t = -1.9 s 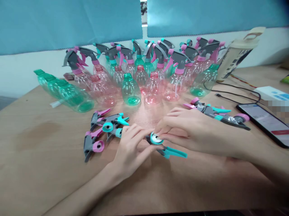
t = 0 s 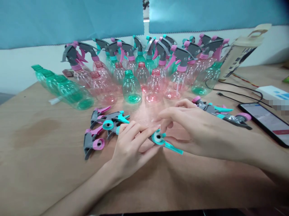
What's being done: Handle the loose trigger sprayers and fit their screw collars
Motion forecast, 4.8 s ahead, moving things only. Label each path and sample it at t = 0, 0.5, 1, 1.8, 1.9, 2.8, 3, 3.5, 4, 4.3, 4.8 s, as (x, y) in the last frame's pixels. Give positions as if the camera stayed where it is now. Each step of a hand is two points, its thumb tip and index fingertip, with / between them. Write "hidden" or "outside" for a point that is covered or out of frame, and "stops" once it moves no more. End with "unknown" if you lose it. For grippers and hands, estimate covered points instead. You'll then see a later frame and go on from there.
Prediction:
teal and grey trigger sprayer: (161, 142) (158, 141) (160, 141) (125, 125) (110, 124) (137, 152) (133, 147) (134, 143) (134, 140) (136, 136) (136, 136)
teal and grey trigger sprayer: hidden (217, 129) (217, 129) (217, 129) (217, 129) (217, 129) (217, 129) (217, 129) (217, 129) (215, 133) (211, 131)
white ring gasket: (158, 137) (158, 137) (158, 137) (120, 121) (105, 121) (129, 153) hidden hidden hidden hidden hidden
left hand: (158, 141)/(158, 130) (158, 142)/(159, 134) (158, 139)/(158, 130) (127, 125)/(116, 118) (116, 125)/(104, 118) (134, 158)/(130, 145) (128, 142)/(123, 140) unknown
right hand: (167, 135)/(155, 125) (162, 137)/(152, 131) (167, 135)/(153, 125) (167, 136)/(160, 114) (164, 140)/(154, 122) (185, 161)/(180, 155) (186, 159)/(180, 153) (192, 156)/(188, 148) (206, 155)/(201, 146) (228, 149)/(222, 134) (230, 149)/(237, 120)

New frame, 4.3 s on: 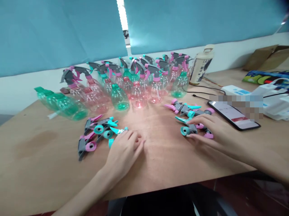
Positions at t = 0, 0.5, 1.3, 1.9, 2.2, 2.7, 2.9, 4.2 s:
teal and grey trigger sprayer: (190, 128) (188, 127) (165, 135) (164, 137) (164, 137) (165, 138) (165, 137) (156, 131)
white ring gasket: hidden hidden (162, 136) (161, 137) (161, 137) (162, 138) (162, 137) (157, 131)
left hand: (143, 140)/(141, 143) (191, 137)/(184, 125) (165, 141)/(164, 133) (164, 143)/(163, 135) (164, 143)/(162, 135) (164, 143)/(163, 136) (164, 143)/(163, 135) (155, 137)/(160, 129)
right hand: (190, 136)/(188, 127) (199, 138)/(200, 115) (174, 123)/(171, 111) (167, 112)/(165, 114) (163, 103)/(166, 103) (175, 98)/(176, 93) (182, 101)/(186, 102) (167, 126)/(166, 125)

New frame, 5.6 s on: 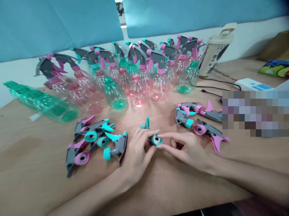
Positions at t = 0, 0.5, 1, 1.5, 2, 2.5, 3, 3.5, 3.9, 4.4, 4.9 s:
teal and grey trigger sprayer: (154, 137) (155, 138) (156, 139) (159, 141) (161, 141) (158, 138) (156, 137) (156, 136) (158, 138) stops
white ring gasket: (157, 140) (157, 140) (159, 141) (163, 143) (162, 140) (162, 138) (169, 132) (174, 132) (167, 136) (163, 141) (163, 141)
left hand: (155, 144)/(159, 135) (156, 144)/(160, 136) (157, 146)/(162, 138) (157, 148)/(164, 142) (157, 146)/(164, 145) (162, 145)/(164, 137) (160, 144)/(161, 136) (158, 144)/(160, 136) (160, 145)/(163, 136) (160, 147)/(165, 136) (160, 146)/(165, 139)
right hand: (161, 147)/(157, 138) (163, 147)/(159, 139) (162, 149)/(159, 141) (163, 152)/(163, 144) (164, 149)/(160, 145) (162, 145)/(169, 144) (168, 136)/(165, 135) (173, 137)/(175, 138) (168, 135)/(170, 142) (167, 139)/(170, 136) (172, 146)/(167, 139)

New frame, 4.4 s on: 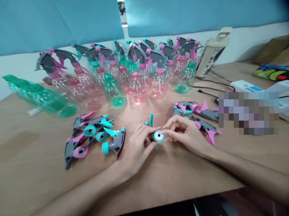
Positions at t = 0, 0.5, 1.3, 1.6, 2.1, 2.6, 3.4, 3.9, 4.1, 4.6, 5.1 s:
teal and grey trigger sprayer: (156, 135) (156, 135) (155, 135) (155, 136) (156, 136) (156, 136) (158, 135) (157, 133) (157, 132) (156, 134) (137, 153)
white ring gasket: (159, 136) (159, 136) (159, 136) (159, 138) (160, 137) (160, 138) (160, 136) (159, 135) (159, 133) (159, 135) (139, 156)
left hand: (156, 142)/(161, 132) (156, 141)/(161, 134) (157, 141)/(161, 132) (158, 142)/(161, 132) (159, 143)/(162, 133) (158, 144)/(162, 133) (160, 144)/(166, 133) (160, 141)/(167, 128) (160, 141)/(164, 127) (160, 142)/(165, 128) (140, 161)/(143, 145)
right hand: (163, 134)/(166, 131) (167, 141)/(163, 134) (167, 140)/(161, 126) (166, 140)/(159, 125) (167, 139)/(166, 132) (167, 141)/(167, 132) (168, 140)/(164, 133) (164, 137)/(163, 126) (165, 136)/(165, 130) (164, 136)/(162, 137) (160, 165)/(150, 168)

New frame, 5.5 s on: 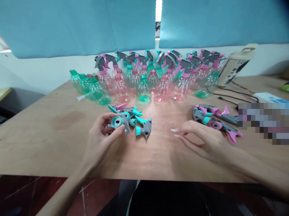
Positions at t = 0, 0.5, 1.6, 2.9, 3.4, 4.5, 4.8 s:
teal and grey trigger sprayer: (120, 122) (143, 111) (151, 109) stops
teal and grey trigger sprayer: (200, 116) (200, 116) (197, 114) (176, 128) (177, 129) stops
pink and grey trigger sprayer: (226, 128) (226, 128) (226, 128) (215, 126) (217, 124) (217, 122) (219, 126)
pink and grey trigger sprayer: (207, 110) (207, 110) (207, 110) (198, 110) (197, 105) stops
pink and grey trigger sprayer: (230, 118) (230, 118) (230, 118) (230, 118) (222, 114) (236, 106) (236, 106)
white ring gasket: (118, 122) (140, 112) (149, 112) stops
left hand: (124, 126)/(119, 117) (140, 118)/(143, 110) (196, 122)/(198, 119) (186, 131)/(186, 125) (187, 133)/(187, 127) stops
right hand: (183, 138)/(178, 135) (187, 134)/(182, 125) (219, 138)/(219, 116) (198, 117)/(202, 114) (208, 122)/(215, 106) (206, 123)/(209, 112) (209, 128)/(209, 116)

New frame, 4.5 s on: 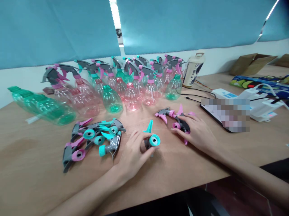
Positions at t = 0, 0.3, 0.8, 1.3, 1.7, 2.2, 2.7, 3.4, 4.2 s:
teal and grey trigger sprayer: (152, 140) (152, 140) (152, 139) (152, 138) (149, 136) (150, 133) (148, 133) (143, 133) (144, 133)
pink and grey trigger sprayer: (183, 127) (185, 131) (189, 134) (189, 132) (186, 121) stops
pink and grey trigger sprayer: (164, 113) (164, 113) (164, 113) (164, 113) (164, 113) (164, 113) (163, 130) stops
pink and grey trigger sprayer: (185, 116) (185, 116) (185, 116) (185, 116) (183, 113) (179, 106) (183, 111) stops
left hand: (154, 146)/(155, 139) (154, 146)/(154, 139) (153, 145)/(154, 139) (153, 145)/(153, 139) (149, 143)/(151, 134) (151, 140)/(154, 130) (149, 141)/(150, 131) stops
right hand: (174, 130)/(176, 117) (177, 134)/(177, 122) (182, 138)/(185, 125) (182, 134)/(183, 129) (177, 123)/(179, 113) (168, 114)/(170, 113) (167, 127)/(164, 123) (152, 134)/(150, 136) (153, 135)/(148, 135)

